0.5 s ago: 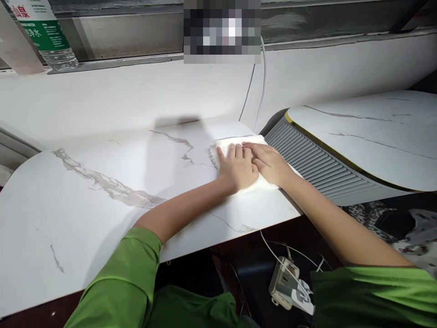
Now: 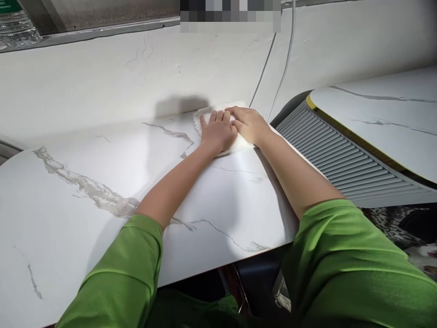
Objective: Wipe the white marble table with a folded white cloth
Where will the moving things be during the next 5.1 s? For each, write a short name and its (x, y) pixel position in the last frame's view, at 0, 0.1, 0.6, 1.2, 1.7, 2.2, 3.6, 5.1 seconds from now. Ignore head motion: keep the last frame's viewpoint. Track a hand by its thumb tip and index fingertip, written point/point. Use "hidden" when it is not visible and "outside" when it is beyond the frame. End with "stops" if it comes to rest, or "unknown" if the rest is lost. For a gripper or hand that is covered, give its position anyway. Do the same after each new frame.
folded white cloth: (225, 129) (223, 128) (222, 129) (218, 184) (210, 183) (187, 134) (175, 208) (137, 216)
left hand: (227, 126)/(230, 116) (226, 122)/(229, 113) (226, 126)/(227, 116) (228, 187)/(222, 167) (216, 185)/(216, 165) (189, 130)/(196, 120) (175, 211)/(179, 185) (131, 219)/(139, 192)
right hand: (231, 121)/(221, 115) (229, 119)/(221, 113) (230, 123)/(220, 117) (230, 184)/(214, 164) (222, 181)/(205, 164) (194, 125)/(186, 121) (183, 206)/(173, 184) (144, 214)/(133, 191)

